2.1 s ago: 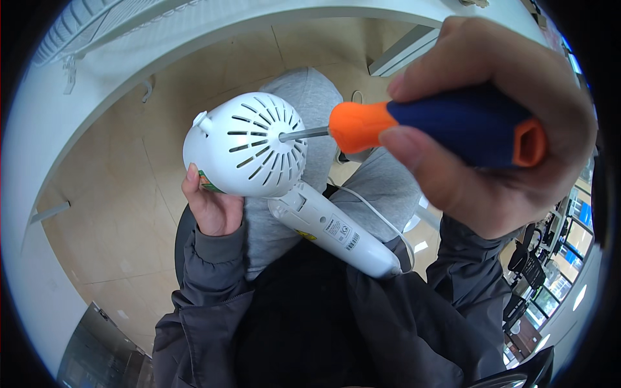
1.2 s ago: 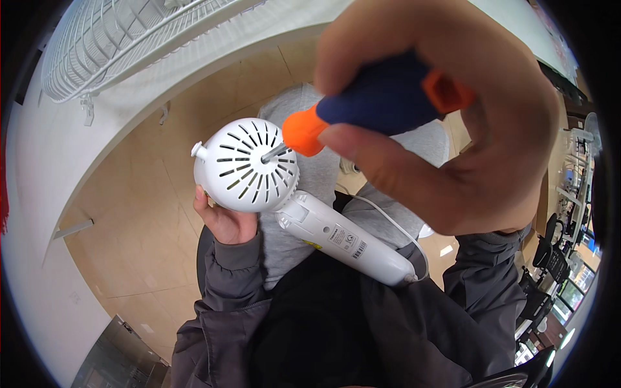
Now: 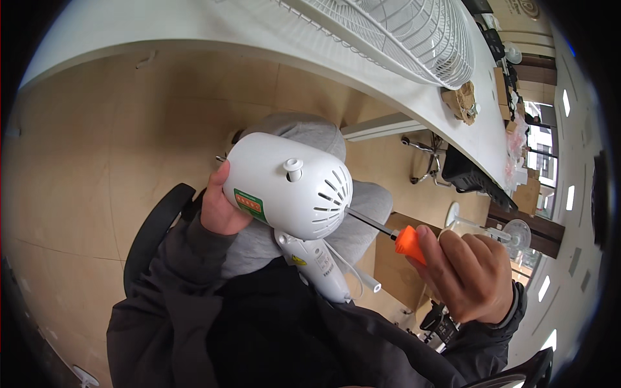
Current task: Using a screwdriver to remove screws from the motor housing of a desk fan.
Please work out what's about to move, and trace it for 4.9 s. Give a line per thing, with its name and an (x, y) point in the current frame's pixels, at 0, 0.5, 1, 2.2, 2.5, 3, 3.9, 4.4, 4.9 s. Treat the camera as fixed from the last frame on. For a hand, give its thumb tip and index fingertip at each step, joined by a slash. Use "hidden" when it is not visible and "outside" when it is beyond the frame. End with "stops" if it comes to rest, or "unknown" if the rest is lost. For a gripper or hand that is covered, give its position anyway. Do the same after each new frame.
orange and blue screwdriver: (411, 243) (417, 222) (516, 203) (480, 140) stops
white fan motor head with control neck: (291, 199) (296, 197) (273, 191) (284, 193) (450, 316) (434, 283) (424, 310) stops
left hand: (217, 158)/(261, 145) (228, 156)/(270, 147) (201, 156)/(238, 139) (199, 170)/(252, 134) outside/(486, 346) (367, 341)/(398, 310) outside outside outside
right hand: (434, 257)/(426, 228) (423, 243)/(427, 210) (495, 199)/(510, 181) (285, 257)/(309, 232) (335, 309)/(386, 288) (312, 303)/(352, 263) (328, 333)/(357, 309) stops

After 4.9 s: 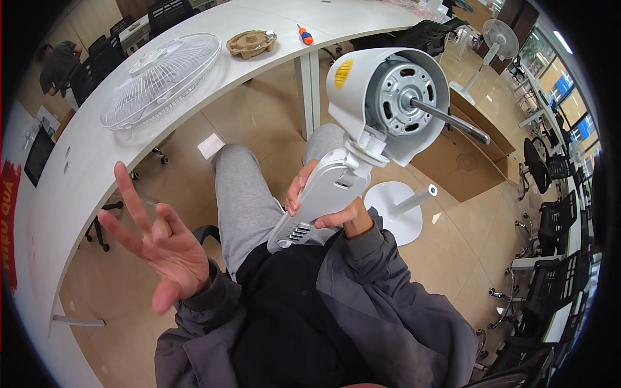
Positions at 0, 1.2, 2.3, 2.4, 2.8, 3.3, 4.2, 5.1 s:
white fan motor head with control neck: (376, 129) (393, 134) (377, 135) (376, 135) (369, 138) (361, 139) (311, 133) (301, 134)
left hand: (164, 299)/(100, 204) (192, 149)/(214, 134) (231, 167)/(209, 152) (232, 169)/(210, 153) (237, 173)/(213, 152) (237, 178)/(219, 159) (351, 201)/(313, 108) (319, 231)/(215, 83)
right hand: (322, 228)/(302, 184) (334, 229)/(326, 179) (321, 233)/(305, 187) (320, 235)/(302, 187) (316, 239)/(294, 192) (315, 243)/(292, 199) (289, 241)/(260, 199) (281, 243)/(249, 202)

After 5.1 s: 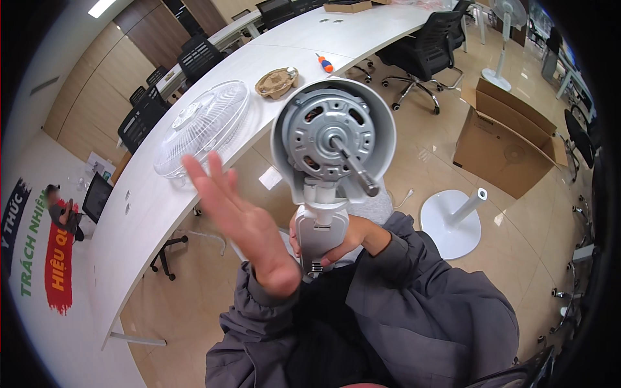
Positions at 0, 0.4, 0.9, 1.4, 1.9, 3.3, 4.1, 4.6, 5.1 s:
white fan motor head with control neck: (330, 167) (351, 156) (354, 156) (352, 154) (350, 156) (339, 116) (304, 131) (265, 199) (267, 196)
left hand: (310, 263)/(217, 159) (174, 317)/(167, 233) (206, 350)/(182, 291) (179, 270)/(199, 186) (190, 252)/(219, 179) (301, 203)/(272, 162) (320, 154)/(326, 135) (267, 225)/(300, 195) (270, 219)/(290, 201)
right hand: (323, 269)/(290, 234) (329, 265)/(298, 230) (332, 265)/(300, 232) (331, 264)/(298, 231) (330, 266)/(297, 232) (319, 217)/(298, 173) (331, 203)/(318, 154) (349, 236)/(315, 242) (349, 194)/(328, 203)

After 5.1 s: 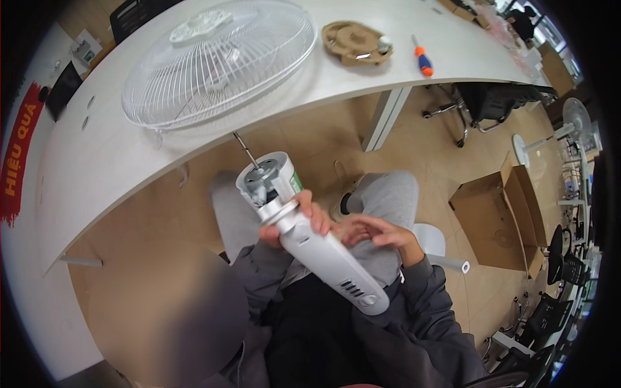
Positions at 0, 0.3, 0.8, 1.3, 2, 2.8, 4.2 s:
white fan motor head with control neck: (281, 204) (301, 226) (301, 232) (316, 207) (315, 217) (334, 219) (356, 212)
left hand: (279, 241)/(309, 221) (297, 252)/(327, 234) (305, 246)/(333, 226) (326, 260)/(352, 237) (344, 270)/(368, 242) (351, 262)/(373, 242) (360, 264)/(385, 235)
right hand: (373, 236)/(339, 220) (285, 169)/(272, 197) (313, 217)/(299, 235) (334, 259)/(300, 254) (335, 199)/(273, 197) (359, 209)/(295, 194) (381, 212)/(321, 177)

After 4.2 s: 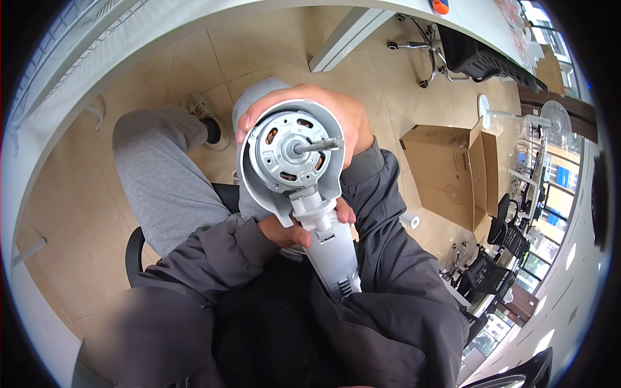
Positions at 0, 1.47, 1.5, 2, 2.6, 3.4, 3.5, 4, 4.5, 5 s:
white fan motor head with control neck: (299, 177) (329, 157) (337, 154) (348, 161) (348, 158) (254, 177) (251, 176) (261, 174) (273, 176) (276, 164)
left hand: (306, 254)/(338, 203) (333, 204)/(284, 103) (342, 200)/(302, 99) (370, 187)/(352, 106) (369, 185)/(352, 104) (247, 232)/(244, 146) (244, 232)/(239, 147) (265, 227)/(247, 136) (273, 232)/(265, 121) (293, 207)/(272, 126)
right hand: (337, 180)/(244, 123) (353, 131)/(297, 89) (359, 113)/(306, 86) (398, 135)/(354, 90) (386, 138)/(340, 101) (283, 170)/(235, 121) (282, 172)/(233, 126) (280, 166)/(250, 110) (284, 171)/(267, 106) (296, 153)/(275, 101)

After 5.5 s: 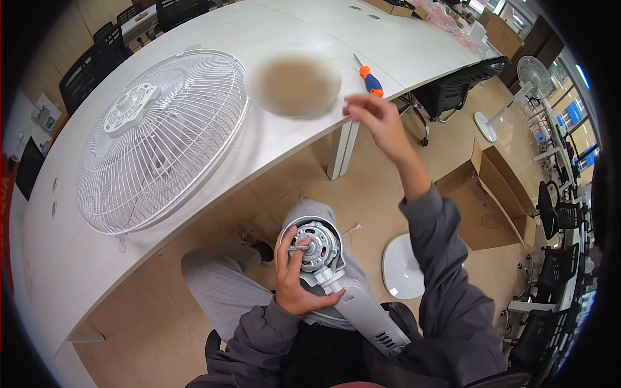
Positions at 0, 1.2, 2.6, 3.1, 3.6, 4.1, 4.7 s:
white fan motor head with control neck: (320, 262) (322, 257) (316, 261) (328, 248) (307, 239) (302, 243) (307, 242)
round brown pulp tray of screws: (296, 85) hidden (286, 93) (287, 101) stops
left hand: (339, 287)/(310, 240) (341, 284)/(311, 232) (341, 292)/(302, 241) (345, 282)/(314, 234) (324, 273)/(291, 222) (328, 289)/(290, 229) (326, 278)/(292, 222)
right hand: (350, 110)/(344, 101) (266, 82)/(267, 80) (291, 123)/(283, 78) (315, 149)/(271, 94) (352, 188)/(345, 164) (345, 171)/(343, 158) (292, 112)/(296, 113)

